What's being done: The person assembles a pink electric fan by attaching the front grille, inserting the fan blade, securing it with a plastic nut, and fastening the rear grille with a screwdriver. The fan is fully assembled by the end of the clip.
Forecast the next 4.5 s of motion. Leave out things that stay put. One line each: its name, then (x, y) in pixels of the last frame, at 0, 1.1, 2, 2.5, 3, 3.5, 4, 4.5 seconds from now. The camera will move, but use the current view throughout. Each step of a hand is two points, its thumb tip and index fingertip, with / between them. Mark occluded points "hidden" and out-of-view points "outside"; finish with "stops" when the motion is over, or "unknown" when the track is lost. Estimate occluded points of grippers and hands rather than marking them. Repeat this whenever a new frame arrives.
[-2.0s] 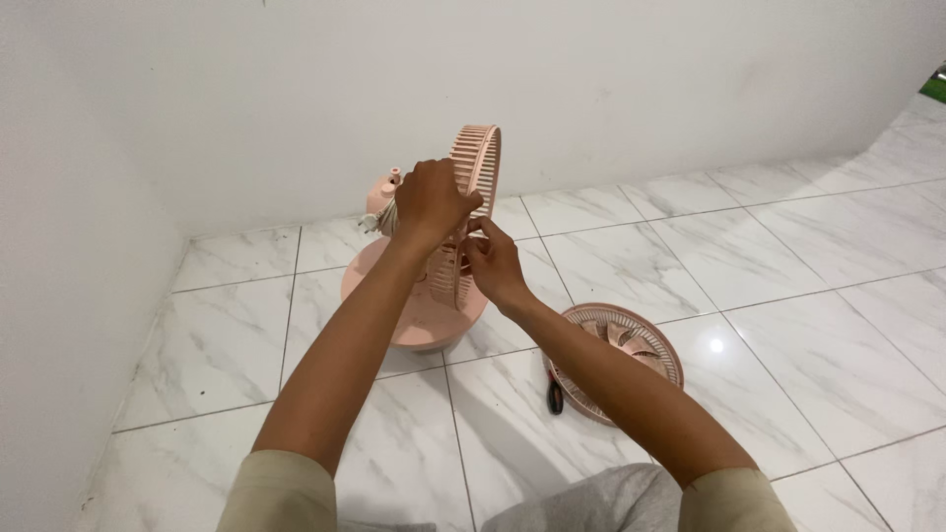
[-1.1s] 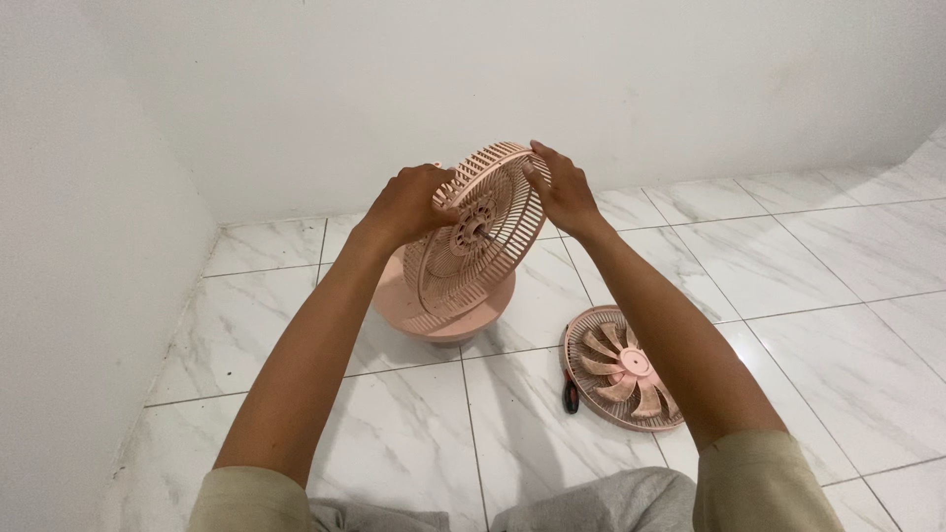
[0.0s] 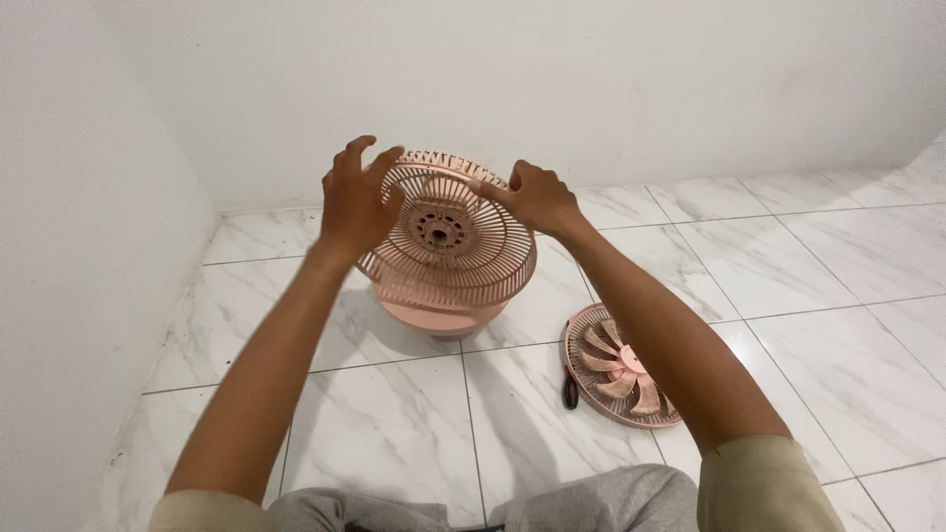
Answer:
pink electric fan with rear grille: (442, 241) (426, 229) (420, 220) (417, 213) (419, 205) (433, 205) (443, 206) (458, 206)
left hand: (396, 191)/(395, 154) (407, 206)/(342, 143) (378, 197)/(329, 118) (462, 245)/(432, 209) (456, 222)/(425, 201) (452, 205)/(412, 190) (446, 212)/(406, 191) (428, 206)/(403, 181)
right hand: (470, 189)/(516, 200) (435, 223)/(435, 218) (459, 233)/(474, 187) (447, 235)/(479, 194) (449, 230)/(470, 193) (446, 243)/(455, 205) (461, 234)/(469, 209) (518, 161)/(542, 133)

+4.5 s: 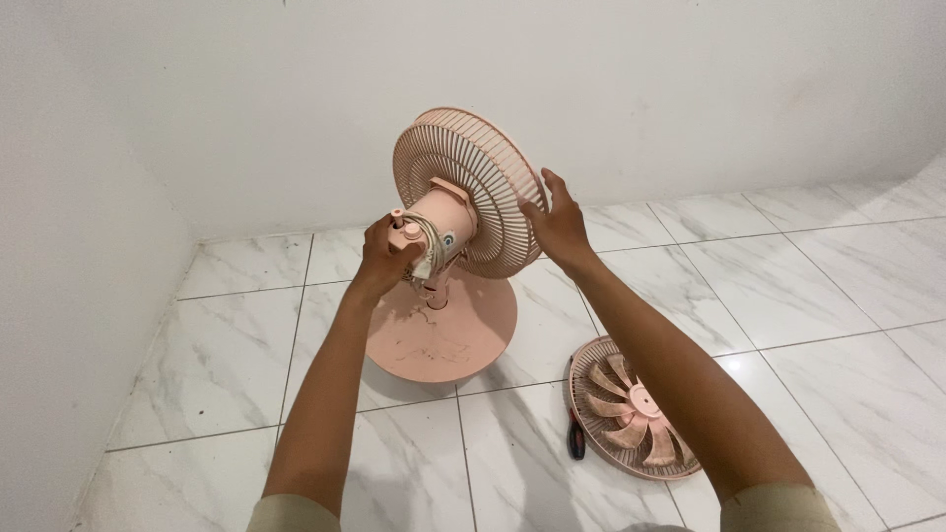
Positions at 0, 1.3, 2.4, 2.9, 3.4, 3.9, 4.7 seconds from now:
pink electric fan with rear grille: (454, 245) (456, 272) (450, 286) (441, 285) (438, 292) (410, 293) (415, 284)
left hand: (421, 245)/(393, 216) (475, 223)/(449, 199) (419, 243)/(423, 213) (383, 230)/(394, 204) (402, 240)/(391, 210) (445, 275)/(396, 225) (410, 264)/(347, 190)
right hand: (520, 199)/(545, 167) (494, 261)/(496, 252) (531, 213)/(560, 183) (518, 217)/(524, 208) (508, 237)/(521, 228) (454, 264)/(489, 259) (435, 301)/(434, 277)

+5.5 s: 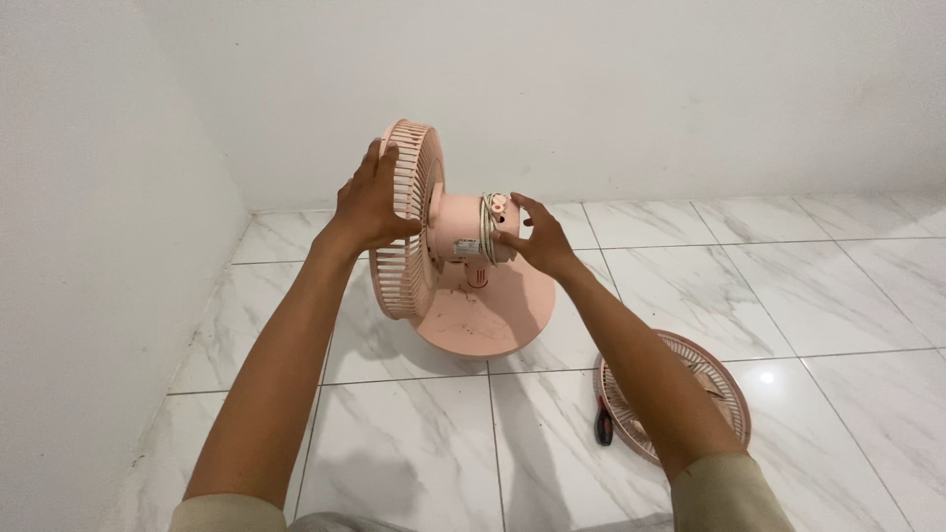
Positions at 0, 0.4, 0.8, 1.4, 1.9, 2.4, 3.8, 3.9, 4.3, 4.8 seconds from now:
pink electric fan with rear grille: (454, 241) (459, 236) (449, 235) (455, 230) (468, 225) (471, 225) (493, 237) (495, 237) (493, 244) (490, 257)
left hand: (418, 235)/(390, 146) (419, 220)/(388, 142) (480, 254)/(457, 217) (489, 242)/(456, 214) (488, 231)/(447, 203) (495, 236)/(450, 204) (462, 238)/(439, 198) (460, 237)/(441, 199) (451, 220)/(437, 187) (512, 228)/(497, 177)
right hand: (493, 239)/(516, 195) (490, 241)/(516, 204) (480, 243)/(514, 210) (487, 247)/(510, 214) (484, 268)/(503, 224) (506, 254)/(514, 237) (578, 201)/(591, 183) (580, 205)/(592, 186) (572, 233)/(586, 206) (547, 265)/(568, 230)

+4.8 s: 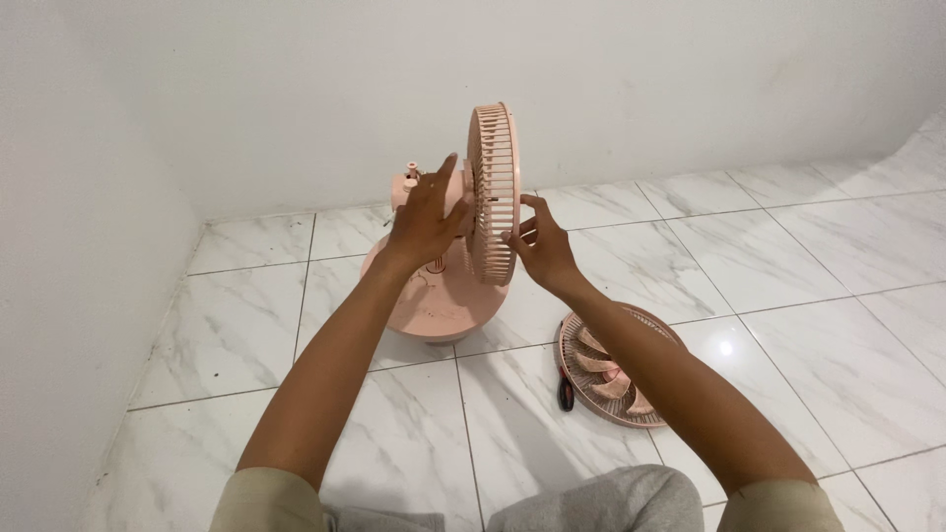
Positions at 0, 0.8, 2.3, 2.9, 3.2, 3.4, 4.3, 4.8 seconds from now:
pink electric fan with rear grille: (451, 231) (451, 241) (439, 247) (433, 249) (423, 248) (416, 246) (421, 238) (419, 232)
left hand: (469, 200)/(452, 153) (482, 210)/(462, 163) (388, 204)/(384, 165) (396, 206)/(373, 170) (421, 198)/(376, 167) (442, 190)/(365, 141) (393, 215)/(349, 140) (385, 209)/(346, 136)
right hand: (505, 234)/(522, 201) (466, 270)/(475, 223) (487, 185)/(506, 181) (493, 206)/(504, 200) (467, 215)/(490, 217) (444, 235)/(463, 220) (460, 232)/(474, 185) (447, 226)/(465, 179)

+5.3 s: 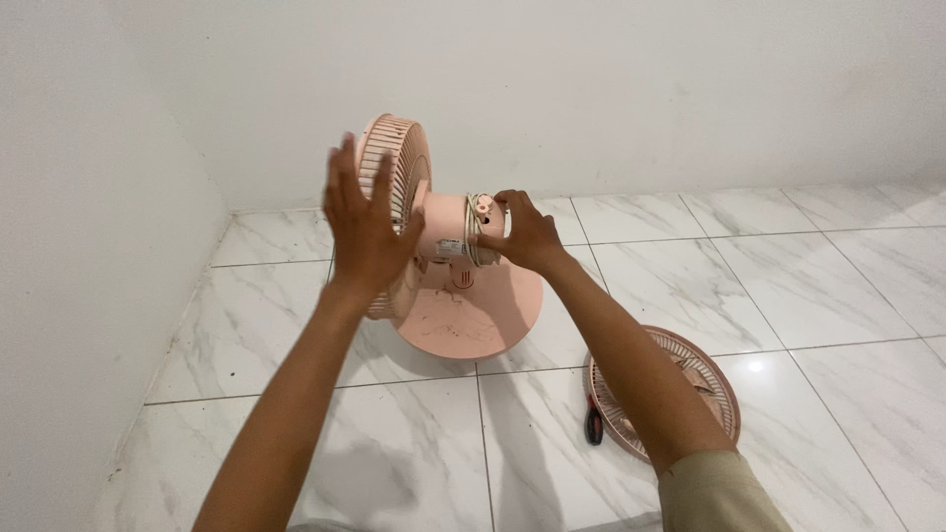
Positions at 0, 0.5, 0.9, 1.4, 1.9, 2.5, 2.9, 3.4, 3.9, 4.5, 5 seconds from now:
pink electric fan with rear grille: (443, 241) (437, 237) (435, 235) (442, 231) (460, 226) (469, 226) (475, 230) (480, 235) (480, 248) (472, 259) (486, 264)
left hand: (419, 211)/(386, 153) (482, 257)/(448, 232) (480, 251)/(444, 231) (479, 235)/(431, 223) (482, 233)/(424, 216) (466, 239)/(424, 203) (458, 241)/(422, 200) (446, 222)/(422, 192) (446, 217)/(421, 192) (524, 242)/(497, 203) (479, 246)/(470, 203)
right hand: (470, 246)/(501, 203) (465, 247)/(500, 206) (463, 252)/(495, 212) (479, 249)/(487, 226) (476, 253)/(485, 239) (538, 200)/(556, 166) (568, 178)/(567, 172) (568, 198)/(565, 208) (553, 234)/(551, 249) (507, 270)/(502, 273) (528, 232)/(533, 218)

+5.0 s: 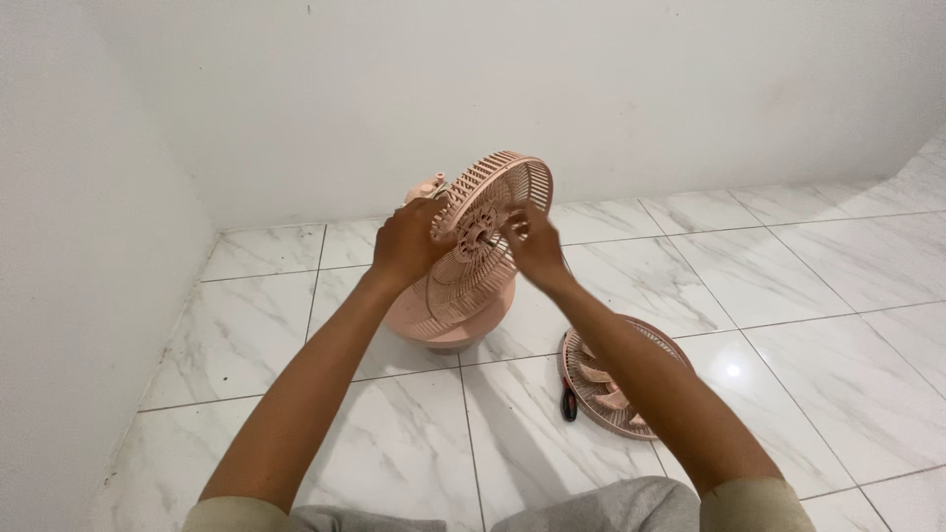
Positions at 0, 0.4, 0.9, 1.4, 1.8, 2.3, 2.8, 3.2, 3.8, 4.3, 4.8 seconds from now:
pink electric fan with rear grille: (463, 251) (453, 257) (447, 257) (430, 259) (416, 254) (414, 255) (422, 252) (416, 249) (423, 250) (422, 256) (443, 267)
left hand: (455, 235)/(446, 198) (411, 227)/(414, 200) (375, 222)/(389, 194) (421, 235)/(408, 191) (439, 224)/(386, 183) (444, 236)/(372, 177) (434, 244)/(367, 176) (430, 241)/(368, 194) (388, 323)/(363, 324) (381, 319)/(362, 326) (388, 309)/(384, 319)
right hand: (499, 224)/(503, 212) (526, 188)/(536, 173) (516, 196)/(523, 193) (474, 230)/(496, 223) (441, 249)/(458, 238) (465, 251)/(445, 245) (470, 255)/(479, 230) (472, 279)/(485, 229) (471, 328)/(502, 318) (491, 315)/(505, 298) (509, 285)/(517, 287)

